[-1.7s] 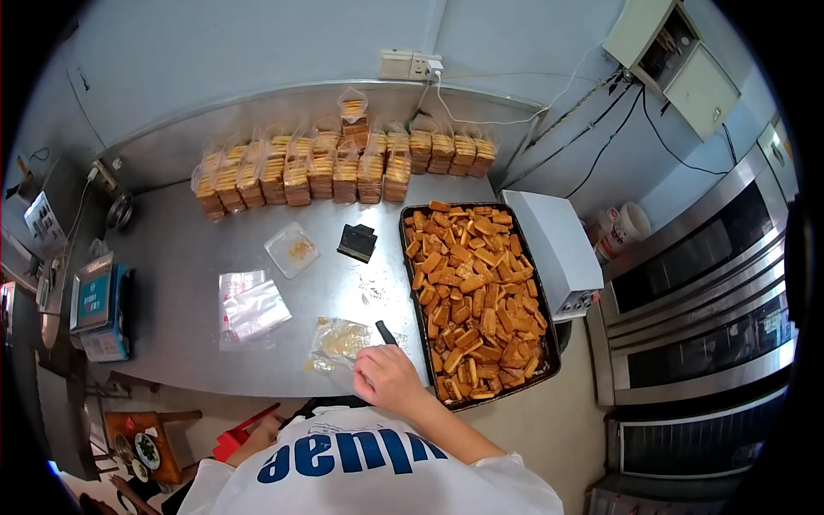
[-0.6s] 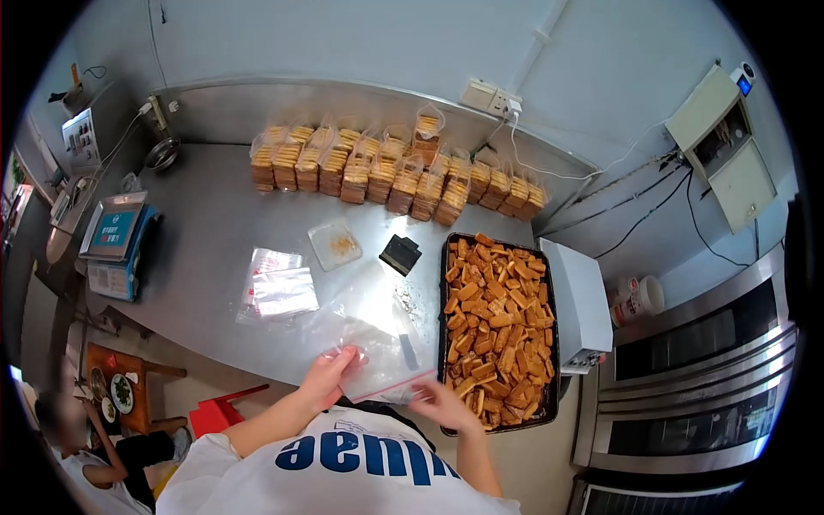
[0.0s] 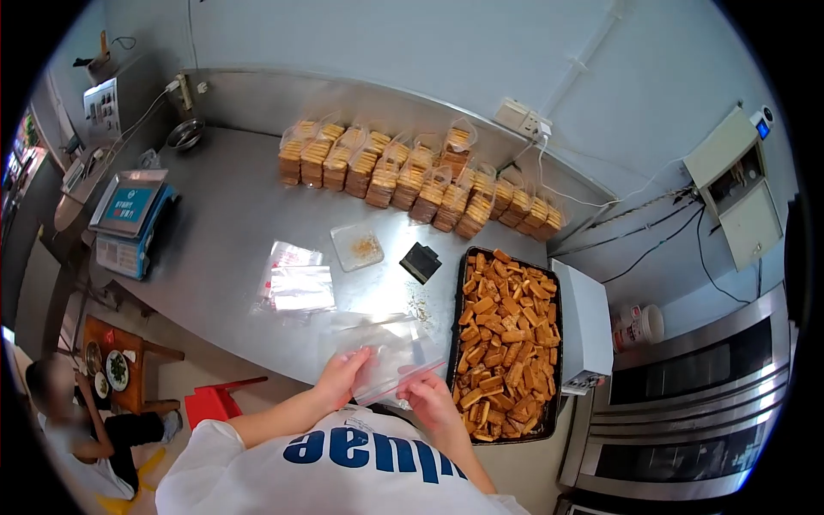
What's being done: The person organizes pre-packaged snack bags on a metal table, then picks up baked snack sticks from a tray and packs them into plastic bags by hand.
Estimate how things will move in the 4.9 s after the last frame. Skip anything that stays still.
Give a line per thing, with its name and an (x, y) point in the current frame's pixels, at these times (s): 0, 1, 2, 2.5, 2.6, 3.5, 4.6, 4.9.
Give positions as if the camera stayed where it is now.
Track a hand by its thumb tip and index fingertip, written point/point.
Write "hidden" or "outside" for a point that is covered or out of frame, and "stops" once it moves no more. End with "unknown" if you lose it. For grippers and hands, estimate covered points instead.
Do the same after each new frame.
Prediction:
clear zip bag with red seal: (393, 359) (420, 359) (413, 370) (429, 387) (434, 380) (381, 347) (365, 300) (365, 296)
clear zip bag with red seal: (367, 345) (307, 296) (316, 304) stops
bag of stacked snack sticks: (291, 161) (291, 161) (291, 161) (291, 161) (291, 161) (291, 161) (275, 143) (290, 127)
left hand: (366, 350)/(374, 354) (290, 294)/(292, 295) (380, 384)/(377, 381) (383, 375)/(387, 362) (391, 386)/(404, 373) (292, 229)/(293, 221) (273, 128)/(272, 128) (300, 122)/(290, 124)
right hand: (409, 384)/(400, 371) (431, 375)/(424, 373) (379, 382)/(387, 390) (396, 392)/(405, 395) (398, 392)/(406, 393) (411, 363)/(416, 361) (355, 340)/(358, 337) (352, 336)/(355, 332)

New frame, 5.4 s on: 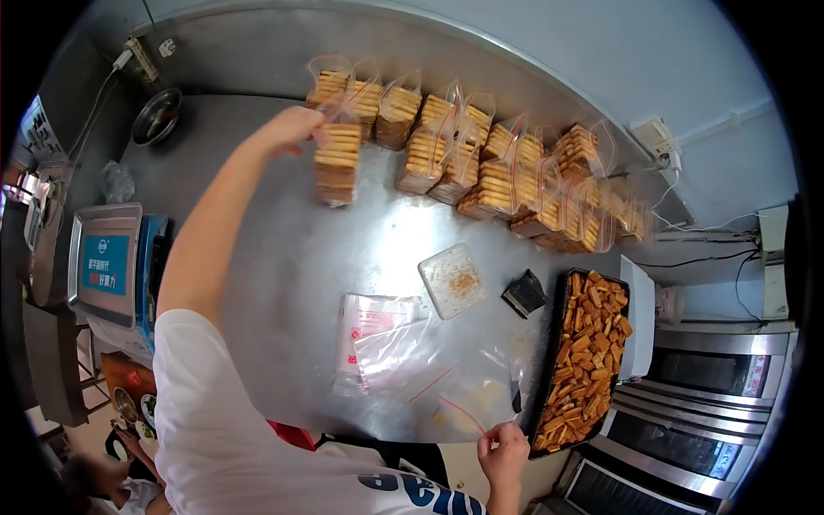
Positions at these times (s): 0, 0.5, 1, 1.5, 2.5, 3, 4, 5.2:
clear zip bag with red seal: (479, 393) (467, 388) (467, 388) (502, 407) (469, 436) (465, 440) (487, 418) (485, 404)
bag of stacked snack sticks: (337, 161) (289, 98) stops
bag of stacked snack sticks: (566, 224) (566, 224) (566, 224) (566, 224) (566, 224) (565, 228) (569, 237) (601, 171)
bag of stacked snack sticks: (588, 232) (588, 232) (588, 232) (588, 232) (588, 232) (586, 234) (587, 249) (623, 195)
left hand: (323, 120)/(323, 134) (272, 78)/(275, 87) (264, 69)/(285, 78) (454, 433)/(469, 418) (430, 477)/(440, 463) (434, 477)/(440, 465) (462, 449)/(464, 442) (468, 436)/(474, 428)
right hand: (487, 438)/(493, 438) (474, 434)/(481, 434) (469, 433)/(476, 430) (475, 428)/(481, 426) (553, 392)/(555, 380) (597, 220)/(607, 224) (608, 224)/(605, 227) (598, 185)/(600, 188)

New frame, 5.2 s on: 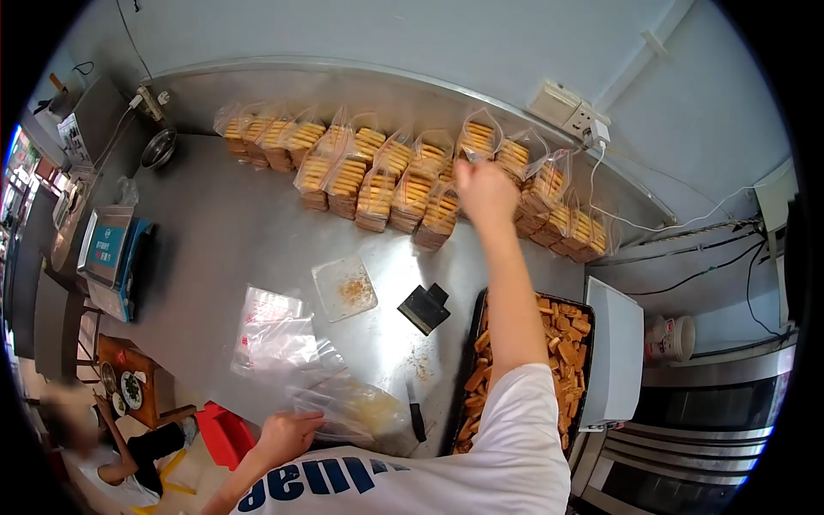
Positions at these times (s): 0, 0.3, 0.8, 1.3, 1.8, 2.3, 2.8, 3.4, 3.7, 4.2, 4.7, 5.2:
clear zip bag with red seal: (337, 403) (332, 403) (335, 405) (332, 400) (333, 411) (315, 402) (323, 408) (309, 391) (310, 387) (307, 390) (301, 394) (292, 394)
bag of stacked snack sticks: (345, 187) (345, 187) (345, 187) (345, 187) (345, 187) (343, 188) (332, 195) (317, 108) (317, 121) stops
bag of stacked snack sticks: (375, 201) (375, 201) (375, 201) (375, 201) (375, 201) (367, 209) (369, 204) (345, 126) (348, 135) (354, 121) stops
bag of stacked snack sticks: (409, 202) (409, 200) (399, 159) (395, 135) stops
bag of stacked snack sticks: (438, 216) (434, 222) (441, 183) (422, 164) (426, 150) stops
left hand: (310, 428)/(321, 425) (304, 434)/(315, 430) (308, 426)/(320, 424) (304, 419)/(317, 416) (307, 432)/(319, 426) (293, 426)/(303, 419) (302, 430)/(314, 425) (285, 409)/(294, 402) (286, 404)/(294, 397) (284, 413)/(294, 406) (279, 418)/(289, 412) (272, 416)/(283, 410)
right hand: (455, 167)/(478, 176) (427, 182)/(436, 188) (436, 104)/(436, 120) (420, 108)/(431, 116) (345, 165)/(362, 166) (341, 170)/(367, 169) (347, 150)/(356, 161) (334, 79)/(346, 87) (330, 89)/(346, 85) (294, 184)/(302, 173) (303, 184)/(311, 177) (301, 187)/(311, 186)

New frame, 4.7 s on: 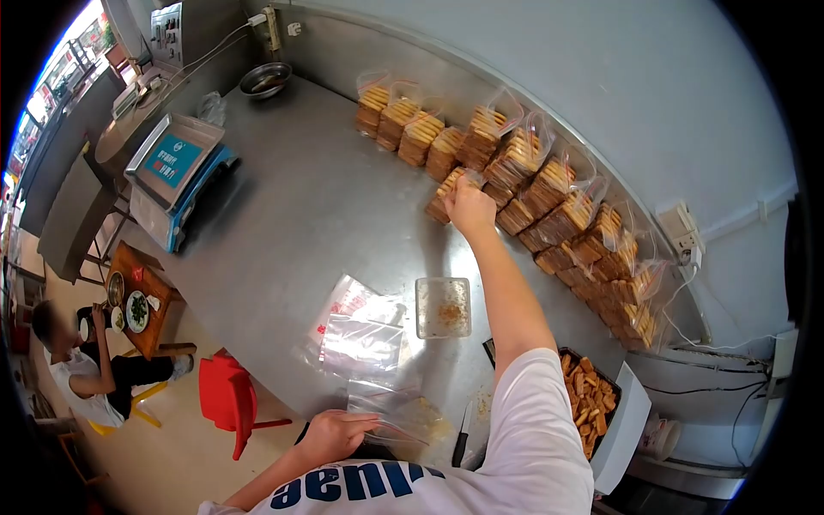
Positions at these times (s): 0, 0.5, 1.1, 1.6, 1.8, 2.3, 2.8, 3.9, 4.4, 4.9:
clear zip bag with red seal: (391, 411) (383, 409) (382, 410) (388, 396) (389, 396) (395, 397) (432, 428) (455, 445) (437, 434) (428, 418)
bag of stacked snack sticks: (451, 196) (449, 196) (435, 217) (441, 104) (442, 112) stops
bag of stacked snack sticks: (568, 219) (568, 219) (568, 219) (568, 219) (568, 219) (568, 219) (568, 219) (558, 203) (557, 210) (557, 210)
left hand: (359, 430)/(372, 426) (352, 426)/(366, 422) (351, 426)/(364, 422) (356, 416)/(368, 411) (356, 416)/(369, 410) (358, 417)/(373, 414) (380, 444)/(396, 440) (418, 467)/(432, 463) (402, 449)/(416, 446) (385, 439)/(403, 436)
right hand: (449, 196)/(460, 192) (447, 198)/(456, 201) (443, 175)/(447, 183) (453, 80)/(460, 92) (435, 105)/(449, 101) (451, 206)/(454, 163) (577, 279)/(617, 275) (558, 249)/(578, 222) (516, 205)/(543, 170) (474, 168)/(491, 131)

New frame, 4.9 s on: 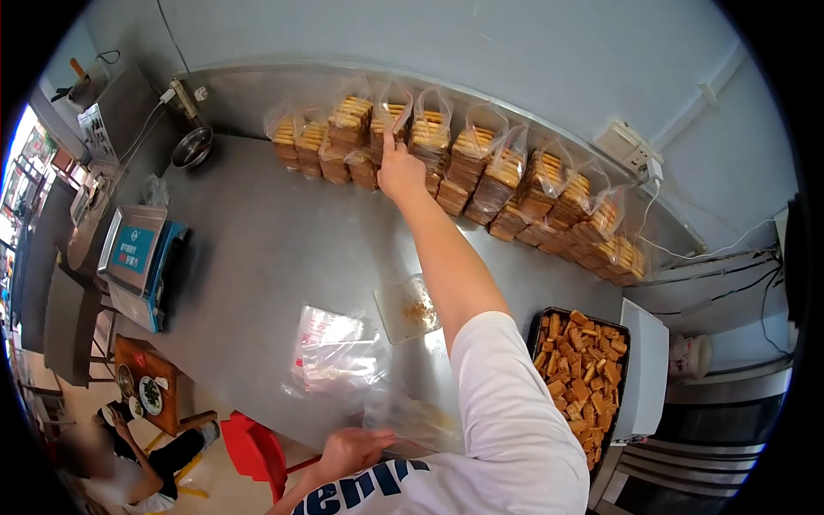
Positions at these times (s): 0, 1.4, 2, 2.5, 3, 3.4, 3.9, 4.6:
clear zip bag with red seal: (409, 420) (414, 418) (460, 422) (457, 418) (439, 410) (438, 404) (449, 402) (440, 404)
bag of stacked snack sticks: (349, 122) (445, 277) (629, 297) (625, 297) stops
left hand: (374, 449)/(390, 443) (366, 441)/(380, 434) (426, 445)/(441, 441) (426, 444)/(440, 441) (409, 438)/(422, 435) (408, 437)/(420, 435) (418, 427)/(433, 425) (411, 427)/(425, 424)
right hand: (384, 167)/(389, 126) (472, 254)/(471, 260) (643, 298)/(642, 297) (634, 303)/(638, 297) (643, 260)/(658, 251) (522, 163)/(514, 150) (518, 166)/(517, 170) (520, 175)/(523, 169)

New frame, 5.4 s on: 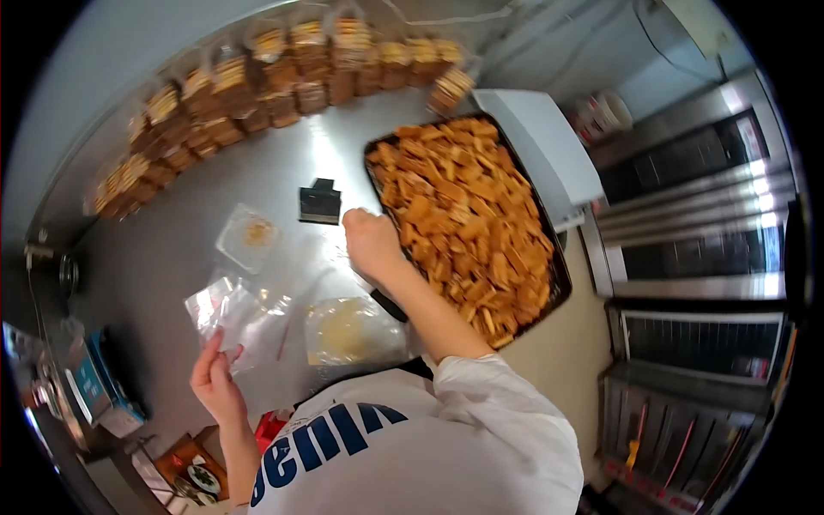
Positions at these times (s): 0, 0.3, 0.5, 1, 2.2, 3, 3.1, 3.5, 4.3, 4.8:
clear zip bag with red seal: (247, 322) (326, 298) (361, 323) (408, 345) (436, 360) (426, 368) (424, 370) (441, 361) (425, 391) (325, 415)
bunch of baked snack sticks: hidden hidden hidden (549, 286) (532, 289) (550, 282) (581, 287) (524, 309) (514, 293) hidden
left hand: (223, 355)/(225, 335) (286, 350)/(287, 328) (332, 369)/(336, 349) (378, 392)/(378, 377) (389, 395)/(401, 384) (379, 401)/(392, 390) (378, 401)/(390, 391) (390, 399)/(404, 390) (395, 411)/(406, 395) (318, 427)/(320, 411)
right hand: (348, 227)/(352, 229) (418, 289)/(419, 284) (478, 307)/(480, 309) (553, 286)/(553, 285) (522, 294)/(533, 296) (540, 286)/(550, 285) (573, 286)/(572, 288) (527, 320)/(532, 305) (508, 301)/(511, 284) (495, 312)/(498, 286)

